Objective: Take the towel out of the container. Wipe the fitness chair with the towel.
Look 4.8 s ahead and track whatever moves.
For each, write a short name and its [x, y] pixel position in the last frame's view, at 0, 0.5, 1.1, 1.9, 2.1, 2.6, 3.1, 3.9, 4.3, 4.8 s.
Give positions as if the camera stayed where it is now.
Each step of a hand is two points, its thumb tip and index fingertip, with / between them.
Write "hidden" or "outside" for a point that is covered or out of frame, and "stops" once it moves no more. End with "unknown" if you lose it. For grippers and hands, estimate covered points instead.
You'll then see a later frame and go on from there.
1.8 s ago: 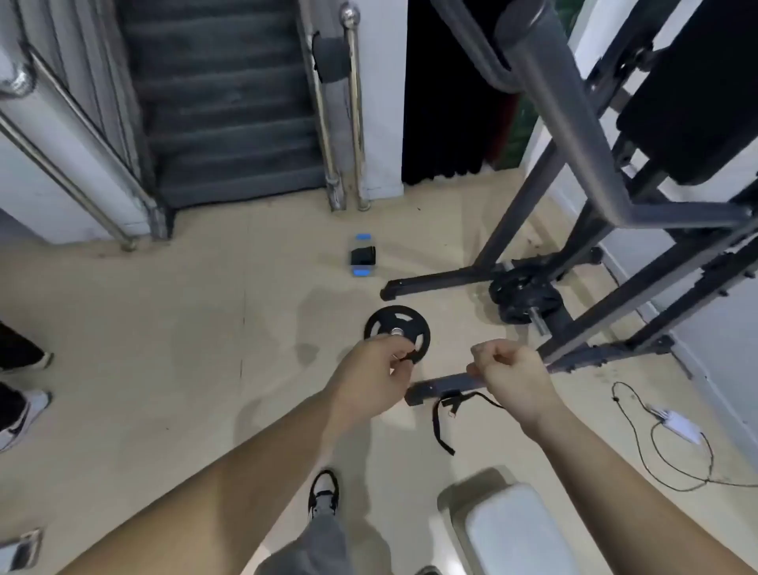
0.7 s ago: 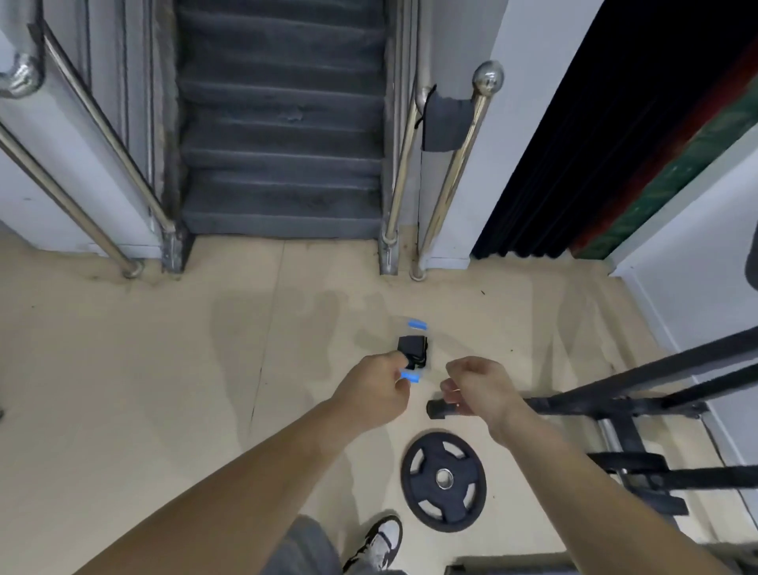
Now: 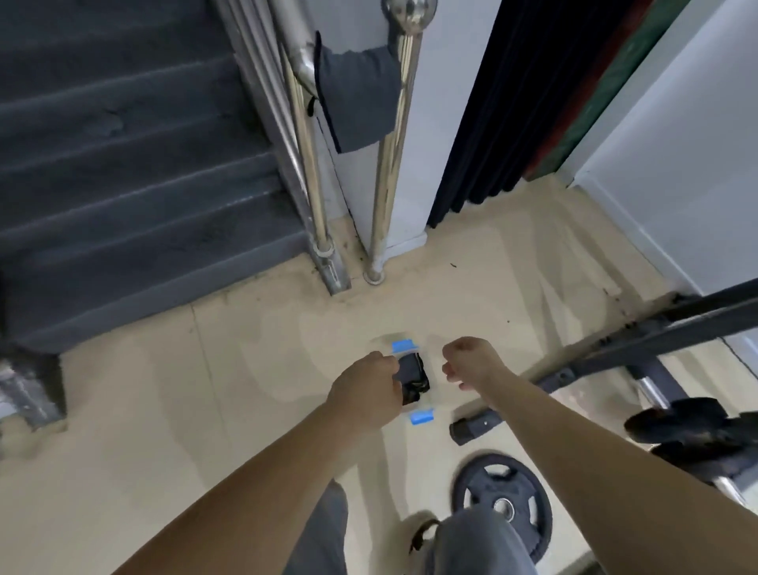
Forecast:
gray towel with green trim: [412, 376] [412, 376] [414, 386] [389, 328] [388, 329] [408, 329] [465, 322] outside hidden hidden
clear plastic container with blue latches: [413, 383] [413, 383] [412, 383] [398, 339] [396, 330] [396, 330] [396, 330] [396, 330] hidden hidden
left hand: [391, 379]/[392, 372] [410, 375]/[406, 375] [407, 374]/[406, 365] [385, 329]/[383, 322] [385, 328]/[383, 320] [408, 329]/[405, 319] [464, 284]/[469, 300] outside unknown
right hand: [450, 354]/[446, 364] [438, 371]/[445, 374] [436, 391]/[435, 384] [404, 357]/[400, 355] [401, 356]/[405, 349] [420, 343]/[412, 348] [496, 286]/[456, 301] outside unknown

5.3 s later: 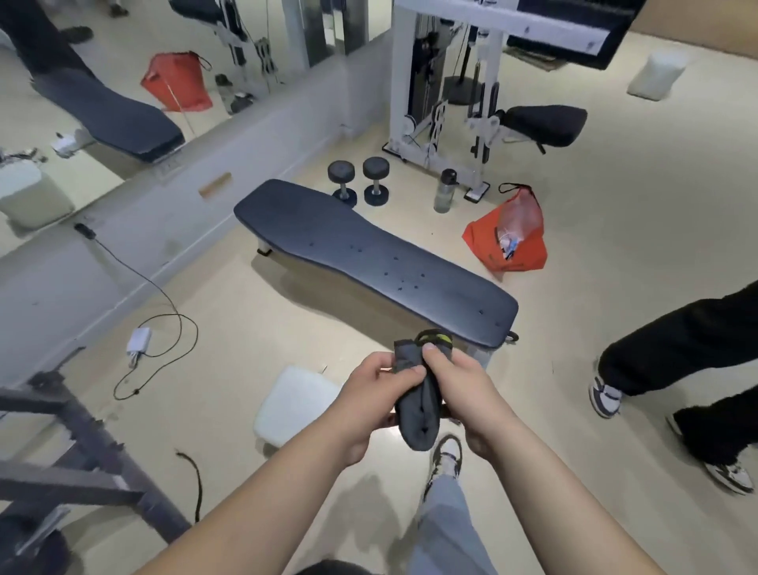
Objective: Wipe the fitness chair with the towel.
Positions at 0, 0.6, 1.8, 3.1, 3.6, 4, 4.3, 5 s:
gray towel with green trim: [418, 394] [416, 196] [340, 160] [279, 221] [278, 220] [275, 194] [262, 210] [255, 204]
left hand: [423, 372]/[413, 370] [392, 190]/[404, 188] [311, 151]/[317, 145] [266, 235]/[265, 226] [261, 233]/[255, 231] [260, 231]/[253, 224] [259, 232]/[254, 221] [252, 231]/[253, 224]
right hand: [425, 350]/[411, 364] [434, 178]/[428, 199] [340, 145]/[341, 151] [273, 234]/[274, 228] [270, 238]/[274, 223] [263, 205]/[268, 196] [257, 224]/[260, 215] [249, 217]/[249, 208]

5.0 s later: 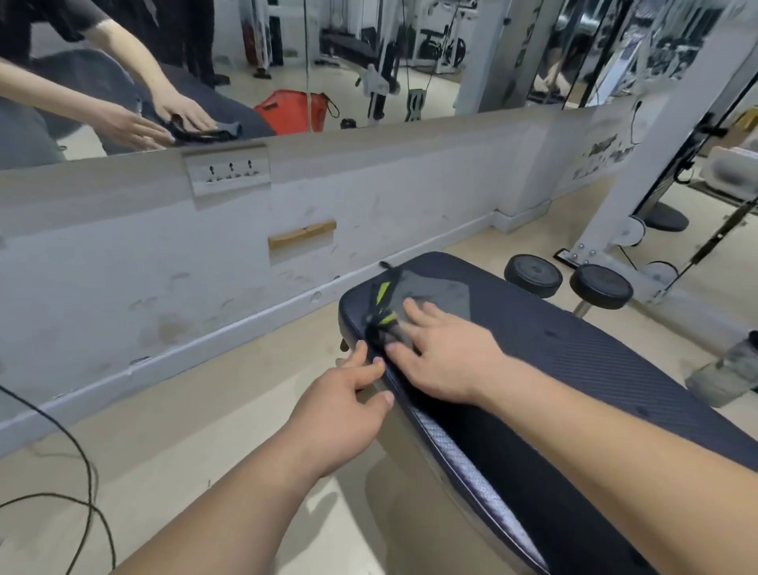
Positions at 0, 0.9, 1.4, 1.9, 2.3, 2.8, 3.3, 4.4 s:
gray towel with green trim: [417, 303] [482, 380] [566, 327] [557, 318] [487, 389] [504, 390] [495, 387] [660, 505]
left hand: [387, 393]/[390, 363] [458, 431]/[439, 343] [490, 437]/[460, 373] [489, 437]/[461, 363] [410, 387]/[425, 361] [463, 447]/[493, 353] [498, 436]/[505, 377] outside/[667, 522]
right hand: [390, 340]/[388, 310] [476, 444]/[454, 387] [528, 352]/[532, 322] [520, 337]/[525, 313] [481, 452]/[461, 393] [472, 458]/[449, 392] [736, 474]/[711, 474] [746, 481]/[739, 486]

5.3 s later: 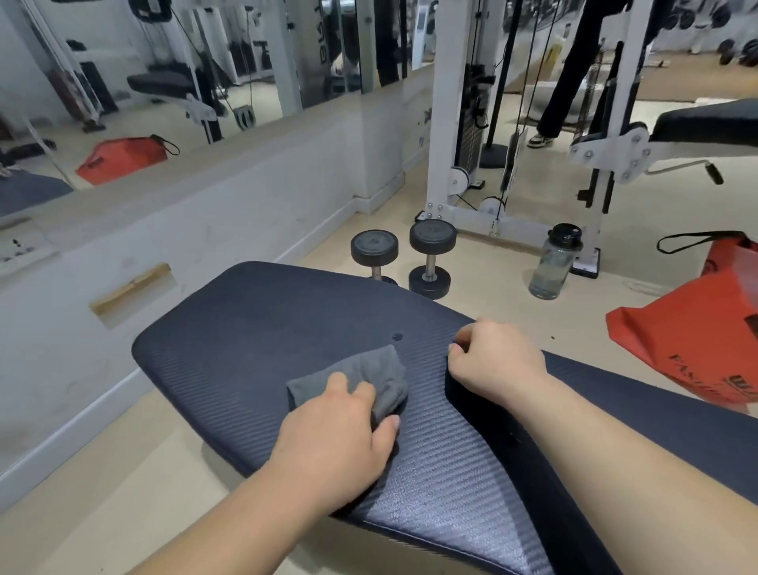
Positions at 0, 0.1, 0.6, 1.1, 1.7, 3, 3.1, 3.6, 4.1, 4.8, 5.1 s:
gray towel with green trim: [352, 382] [345, 357] [408, 298] [357, 286] [370, 290] [403, 362] [408, 358] [506, 380] [530, 418] [503, 413] [550, 428]
left hand: [399, 412]/[373, 405] [377, 376]/[357, 374] [423, 314]/[418, 302] [374, 298]/[366, 293] [400, 301]/[389, 300] [441, 384]/[420, 376] [457, 373]/[431, 366] [563, 419]/[526, 386] [575, 472]/[549, 412] [557, 467]/[513, 416] [598, 482]/[558, 423]
right hand: [454, 340]/[452, 350] [457, 343]/[449, 347] [471, 340]/[454, 333] [468, 345]/[448, 336] [463, 344]/[446, 335] [597, 399]/[564, 395] [616, 403]/[565, 393] [600, 386]/[565, 373] [611, 391]/[575, 369] outside outside/[747, 484]

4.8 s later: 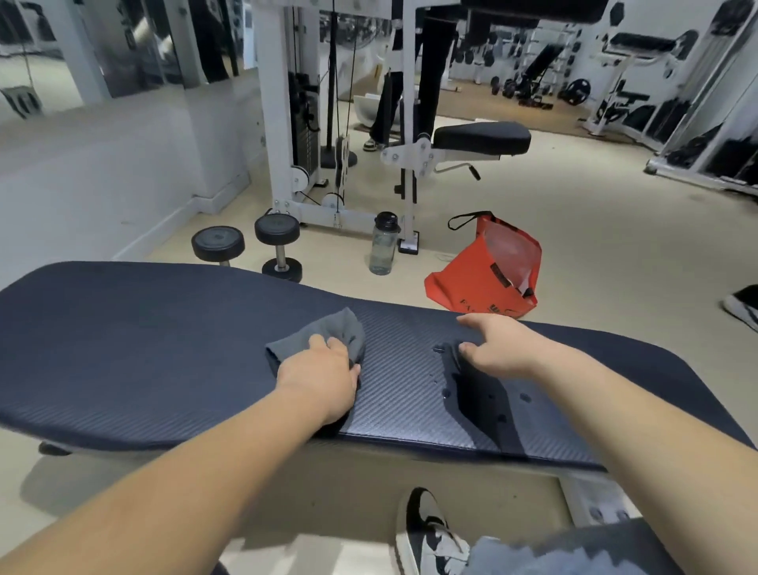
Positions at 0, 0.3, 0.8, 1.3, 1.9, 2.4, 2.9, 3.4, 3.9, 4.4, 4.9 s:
gray towel with green trim: [320, 339] [351, 341] [378, 305] [370, 298] [387, 366] [336, 335] [347, 330] [444, 332] [459, 381] [417, 373] [425, 338]
left hand: [355, 362]/[330, 342] [377, 363]/[359, 338] [395, 323]/[380, 303] [397, 310]/[376, 298] [404, 391]/[392, 356] [358, 352]/[338, 333] [381, 348]/[359, 329] [467, 357]/[453, 331] [487, 416]/[475, 378] [378, 366]/[393, 369] [346, 338]/[364, 328]
right hand: [464, 344]/[459, 316] [474, 342]/[458, 346] [479, 341]/[457, 338] [477, 344]/[457, 336] [454, 341]/[459, 337] [450, 344]/[459, 342] [478, 344]/[457, 340] [503, 332]/[480, 319] [482, 330]/[466, 327] [408, 410]/[395, 360] [409, 372]/[405, 333]

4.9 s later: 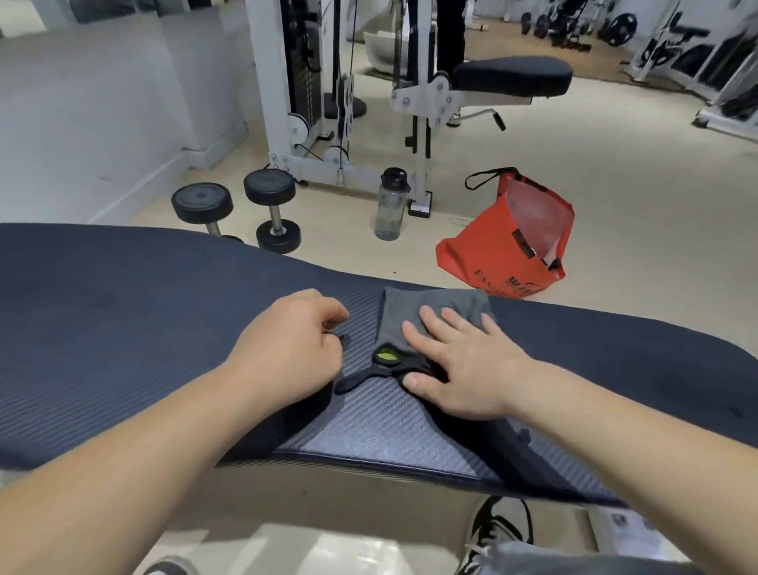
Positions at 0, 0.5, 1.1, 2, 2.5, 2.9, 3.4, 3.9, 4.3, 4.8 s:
gray towel with green trim: [426, 328] [438, 361] [462, 356] [571, 372] [562, 395] [545, 420] [535, 393] [520, 351] [546, 383] [563, 325]
left hand: [322, 330]/[349, 315] [359, 328]/[385, 323] [507, 407]/[485, 351] [599, 417]/[594, 376] [568, 429]/[563, 388] [552, 446]/[548, 402] [536, 418]/[536, 377] [517, 380]/[512, 343] [547, 406]/[552, 360] [451, 346]/[466, 338]
right hand: [404, 374]/[403, 320] [412, 427]/[407, 355] [556, 304]/[546, 326] [592, 343]/[567, 348] [562, 336]/[559, 351] [544, 337]/[559, 363] [550, 330]/[559, 360] [549, 309]/[582, 353] [546, 323]/[549, 333] [552, 355]/[554, 331]

